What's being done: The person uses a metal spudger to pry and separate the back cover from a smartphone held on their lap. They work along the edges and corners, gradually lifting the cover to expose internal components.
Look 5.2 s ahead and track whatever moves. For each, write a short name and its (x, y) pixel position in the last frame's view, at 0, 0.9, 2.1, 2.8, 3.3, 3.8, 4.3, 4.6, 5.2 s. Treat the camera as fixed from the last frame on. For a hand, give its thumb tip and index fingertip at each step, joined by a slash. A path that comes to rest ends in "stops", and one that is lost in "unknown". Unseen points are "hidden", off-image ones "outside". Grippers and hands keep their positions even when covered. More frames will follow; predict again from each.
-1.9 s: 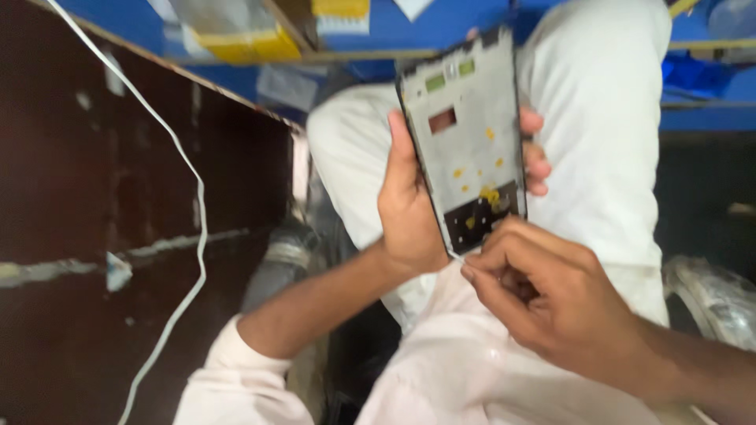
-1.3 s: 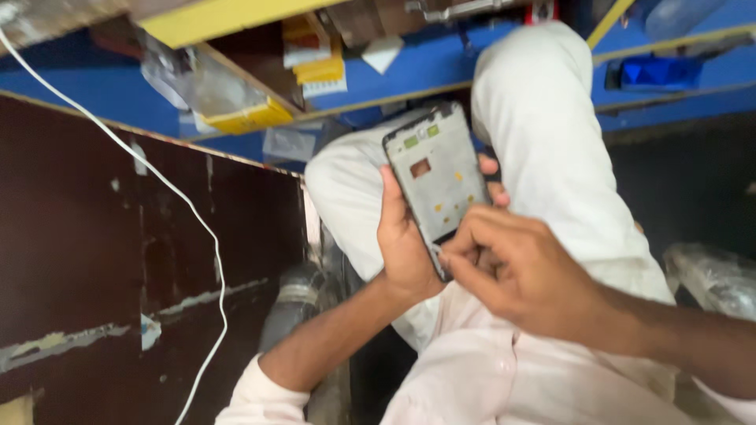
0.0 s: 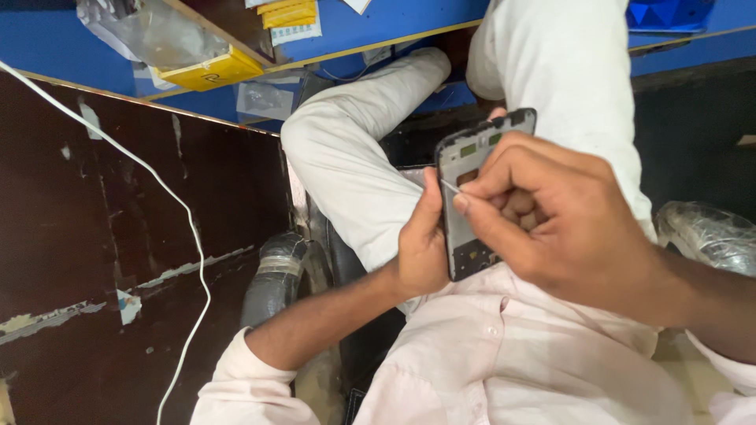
smartphone frame with gray metal plate: (484, 198) (485, 202) (480, 206) (481, 206) (478, 206) (481, 228) (472, 204) (441, 178) (439, 176)
thin metal tweezer-like pry tool: (456, 190) (455, 189) (471, 178) (462, 167) (467, 165) (457, 172) (454, 183) (402, 157) (413, 158)
left hand: (424, 164)/(496, 153) (422, 176)/(500, 177) (408, 154)/(490, 116) (412, 164)/(491, 119) (412, 161)/(492, 122) (441, 169)/(506, 152) (398, 162)/(483, 131) (334, 134)/(451, 108) (347, 141)/(479, 94)
right hand: (465, 213)/(479, 209) (463, 203)/(475, 201) (465, 177)/(478, 155) (469, 177)/(475, 172) (473, 176)/(483, 170) (467, 182)/(474, 182) (458, 189)/(468, 182) (414, 170)/(423, 164) (420, 174)/(428, 162)

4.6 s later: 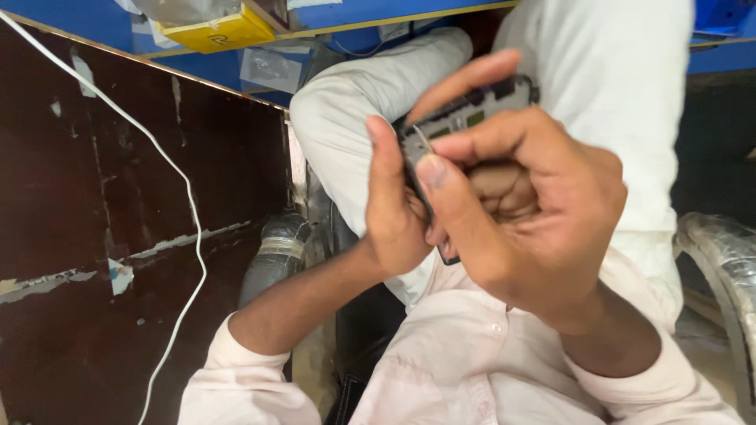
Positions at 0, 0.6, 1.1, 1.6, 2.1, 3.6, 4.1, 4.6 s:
smartphone frame with gray metal plate: (467, 171) (468, 170) (465, 169) (476, 180) (476, 181) (484, 184) (482, 181) (479, 177)
thin metal tweezer-like pry tool: (429, 146) (441, 148) (432, 148) (435, 155) (436, 171) (455, 167) (455, 160) (450, 152)
left hand: (356, 114)/(484, 96) (374, 124)/(517, 83) (379, 125)/(514, 94) (397, 130)/(531, 106) (405, 113)/(537, 113) (396, 155)/(528, 115) (384, 149)/(528, 115) (377, 135)/(529, 112)
right hand: (441, 162)/(451, 155) (446, 166)/(457, 153) (436, 169)/(449, 159) (443, 168)/(454, 161) (443, 179)/(456, 181) (461, 181)/(479, 180) (460, 178)/(478, 178) (454, 173)/(474, 170)

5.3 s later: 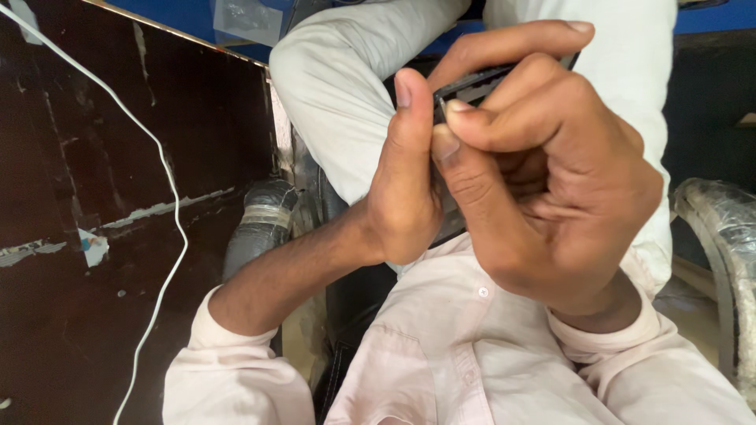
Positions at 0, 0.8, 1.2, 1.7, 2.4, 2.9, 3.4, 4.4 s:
smartphone frame with gray metal plate: (482, 144) (481, 147) (484, 141) (465, 158) (462, 149) (465, 132) (434, 106) (453, 132)
thin metal tweezer-like pry tool: (445, 113) (435, 149) (457, 105) (446, 145) (453, 108) (439, 135) (388, 190) (462, 73)
left hand: (371, 95)/(553, 71) (358, 80)/(555, 75) (352, 67)/(552, 68) (340, 34)/(538, 62) (410, 47)/(519, 64) (408, 24)/(501, 45) (384, 8)/(481, 38) (425, 6)/(497, 34)
right hand: (455, 126)/(475, 125) (443, 151)/(464, 162) (458, 99)/(479, 101) (454, 153)/(473, 153) (456, 125)/(474, 125) (441, 152)/(456, 152) (410, 203)/(424, 192) (439, 85)/(456, 83)

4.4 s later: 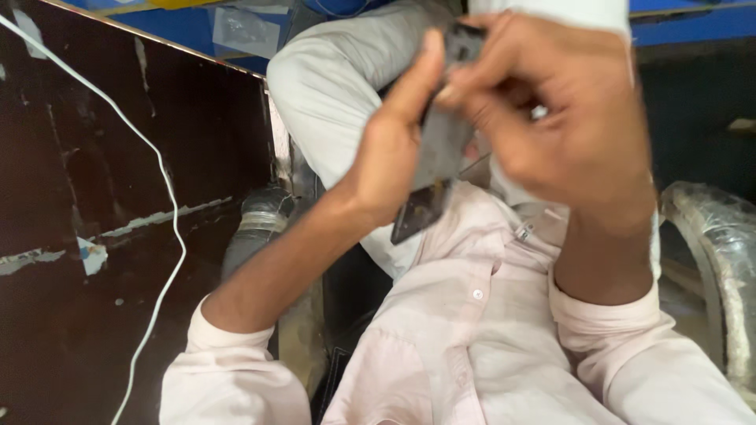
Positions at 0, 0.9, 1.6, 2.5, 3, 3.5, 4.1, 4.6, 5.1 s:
smartphone frame with gray metal plate: (443, 139) (447, 140) (414, 97) (458, 124) (460, 124) (461, 123) (455, 127) (451, 125) (455, 132)
thin metal tweezer-like pry tool: (448, 83) (471, 53) (374, 159) (408, 136) (413, 131) (412, 131) (408, 145) (406, 118) (415, 114)
left hand: (414, 20)/(483, 46) (439, 36)/(496, 72) outside/(456, 35) (371, 18)/(509, 50) (358, 32)/(474, 64) (364, 45)/(437, 41) (376, 34)/(460, 49) (389, 59)/(414, 0) (370, 28)/(492, 29)
right hand: (426, 94)/(443, 92) (461, 75)/(474, 81) (373, 171)/(396, 166) (417, 166)/(438, 151) (421, 149)/(439, 140) (423, 150)/(440, 141) (411, 153)/(424, 151) (415, 131)/(430, 125) (417, 123)/(434, 122)

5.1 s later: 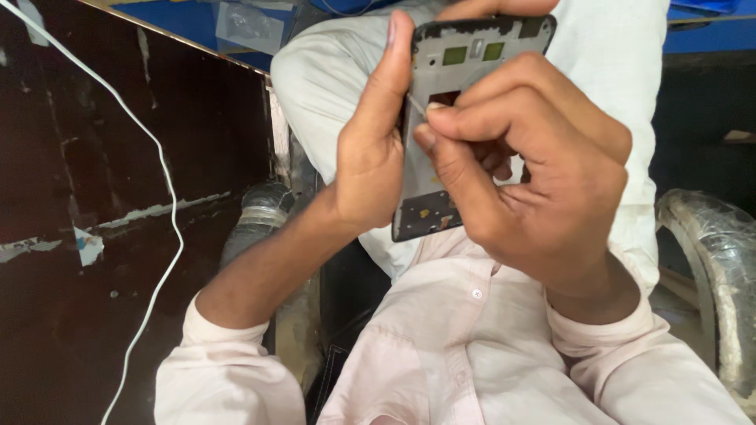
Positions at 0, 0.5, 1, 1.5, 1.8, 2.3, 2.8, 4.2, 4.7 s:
smartphone frame with gray metal plate: (461, 132) (475, 126) (469, 117) (445, 116) (465, 140) (465, 145) (445, 151) (470, 141) (480, 154)
thin metal tweezer-like pry tool: (422, 112) (457, 83) (462, 73) (421, 118) (464, 77) (468, 88) (446, 92) (466, 78) (481, 89)
left hand: (380, 25)/(501, 30) (425, 10)/(532, 22) (444, 6)/(531, 17) outside/(501, 5) (435, 22)/(533, 19) (446, 26)/(542, 51) (429, 36)/(512, 31) (447, 28)/(546, 14) (473, 40)/(561, 82)
right hand: (423, 121)/(441, 120) (465, 102)/(474, 93) (471, 92)/(478, 80) (433, 134)/(438, 126) (470, 96)/(485, 93) (472, 105)/(487, 102) (452, 102)/(461, 100) (476, 89)/(482, 85) (498, 111)/(510, 103)

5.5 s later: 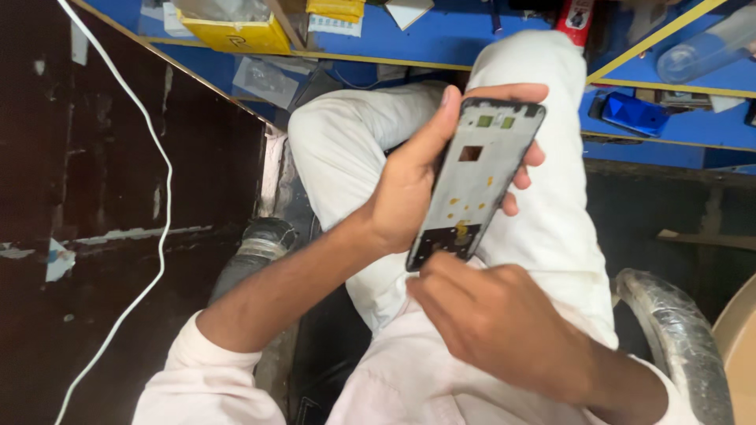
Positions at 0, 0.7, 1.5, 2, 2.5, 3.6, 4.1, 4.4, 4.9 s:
smartphone frame with gray metal plate: (471, 184) (473, 162) (490, 182) (502, 202) (498, 203) (475, 191) (460, 191) (450, 187) (445, 190)
thin metal tweezer-like pry tool: (412, 277) (485, 314) (462, 228) (478, 226) (461, 217) (433, 214) (418, 219) (416, 223) (409, 205)
left hand: (444, 86)/(528, 112) (365, 46)/(519, 52) (424, 83)/(538, 106) (441, 117)/(549, 134) (423, 133)/(538, 146) (396, 146)/(502, 140) (379, 152)/(481, 136) (372, 149)/(471, 125) (381, 147)/(464, 126)
right hand: (413, 302)/(428, 293) (470, 322)/(482, 296) (464, 245)/(467, 210) (476, 237)/(491, 213) (463, 235)/(474, 225) (441, 237)/(445, 232) (427, 243)/(433, 241) (427, 243)/(431, 239) (415, 226)/(420, 227)

